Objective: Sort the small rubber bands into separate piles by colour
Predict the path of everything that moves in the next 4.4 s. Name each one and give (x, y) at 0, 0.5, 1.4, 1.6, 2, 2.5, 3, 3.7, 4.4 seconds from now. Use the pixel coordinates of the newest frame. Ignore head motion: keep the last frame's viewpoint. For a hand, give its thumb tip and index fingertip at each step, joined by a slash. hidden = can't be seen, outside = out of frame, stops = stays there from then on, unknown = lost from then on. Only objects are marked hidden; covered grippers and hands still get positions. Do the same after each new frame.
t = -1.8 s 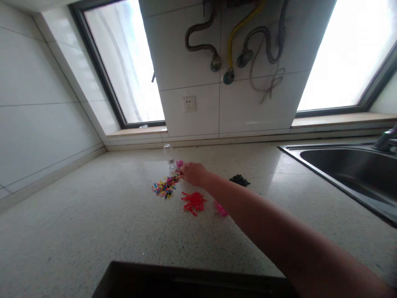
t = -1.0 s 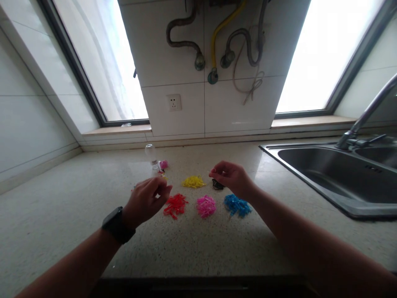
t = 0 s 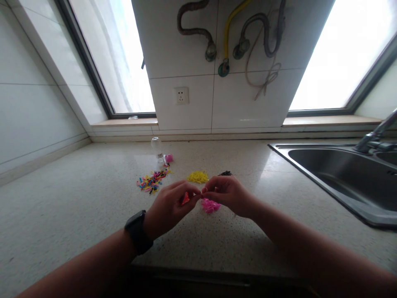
pink rubber band: (202, 194) (204, 191) (208, 189) (209, 187) (210, 183) (210, 184) (210, 181) (203, 193) (204, 195)
left hand: (199, 198)/(199, 197) (196, 190)/(194, 193) (196, 187)/(193, 194) (195, 187)/(193, 194) (202, 192)/(200, 198) (203, 201)/(203, 204) (199, 203)/(201, 207) (201, 196)/(202, 196) (198, 197)/(198, 200)
right hand: (202, 196)/(203, 194) (207, 187)/(205, 190) (207, 193)/(209, 190) (209, 184)/(211, 188) (212, 180)/(211, 186) (211, 182)/(211, 186) (212, 178)/(212, 184) (204, 196)/(205, 197) (207, 196)/(209, 197)

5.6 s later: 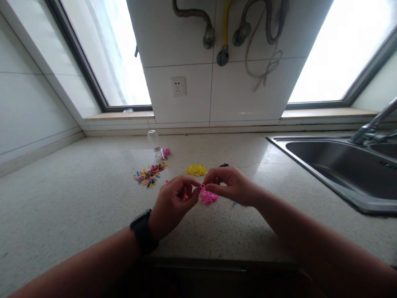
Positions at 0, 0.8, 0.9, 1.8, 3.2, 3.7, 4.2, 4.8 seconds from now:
left hand: (199, 190)/(198, 188) (200, 191)/(199, 189) (200, 191)/(199, 188) (196, 190)/(197, 193) (165, 170)/(164, 176) (165, 171)/(165, 177) (165, 177)/(169, 175) (167, 182)/(168, 183)
right hand: (203, 190)/(204, 189) (203, 190)/(205, 189) (204, 188)/(205, 188) (210, 193)/(212, 193) (228, 165)/(228, 167) stops

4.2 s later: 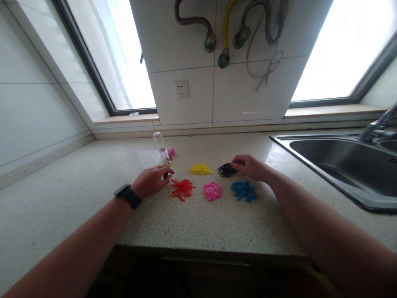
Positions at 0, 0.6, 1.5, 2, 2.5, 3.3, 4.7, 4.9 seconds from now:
left hand: (170, 176)/(174, 175) (173, 181)/(174, 182) (178, 184)/(180, 185) (173, 183)/(176, 183) (172, 176)/(174, 176) (159, 169)/(158, 169) stops

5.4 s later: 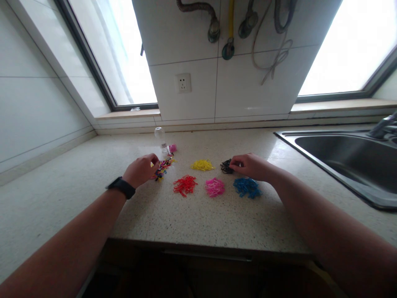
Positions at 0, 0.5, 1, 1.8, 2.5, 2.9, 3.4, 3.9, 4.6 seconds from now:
left hand: (159, 163)/(158, 165) (159, 163)/(158, 165) (161, 164)/(160, 165) (164, 166)/(163, 167) stops

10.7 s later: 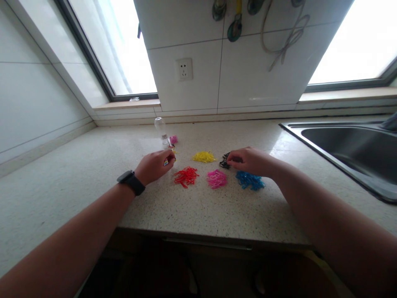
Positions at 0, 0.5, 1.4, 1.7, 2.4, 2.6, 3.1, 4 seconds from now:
black rubber band: (175, 157) (183, 164) (196, 170) (198, 173) (201, 174) (203, 175) (205, 176) (223, 158)
yellow rubber band: (175, 159) (183, 165) (196, 173) (198, 175) (201, 176) (202, 176) (206, 184) (206, 184)
left hand: (173, 160)/(173, 161) (181, 165)/(181, 165) (192, 173)/(193, 172) (196, 176)/(196, 174) (199, 177)/(199, 176) (199, 177)/(200, 176) (202, 181)/(204, 180) (177, 159)/(179, 158)
right hand: (229, 163)/(229, 164) (225, 164)/(223, 161) (213, 175)/(209, 172) (212, 176)/(210, 176) (213, 177)/(208, 175) (211, 184)/(206, 179) (208, 182)/(206, 179) (226, 158)/(226, 158)

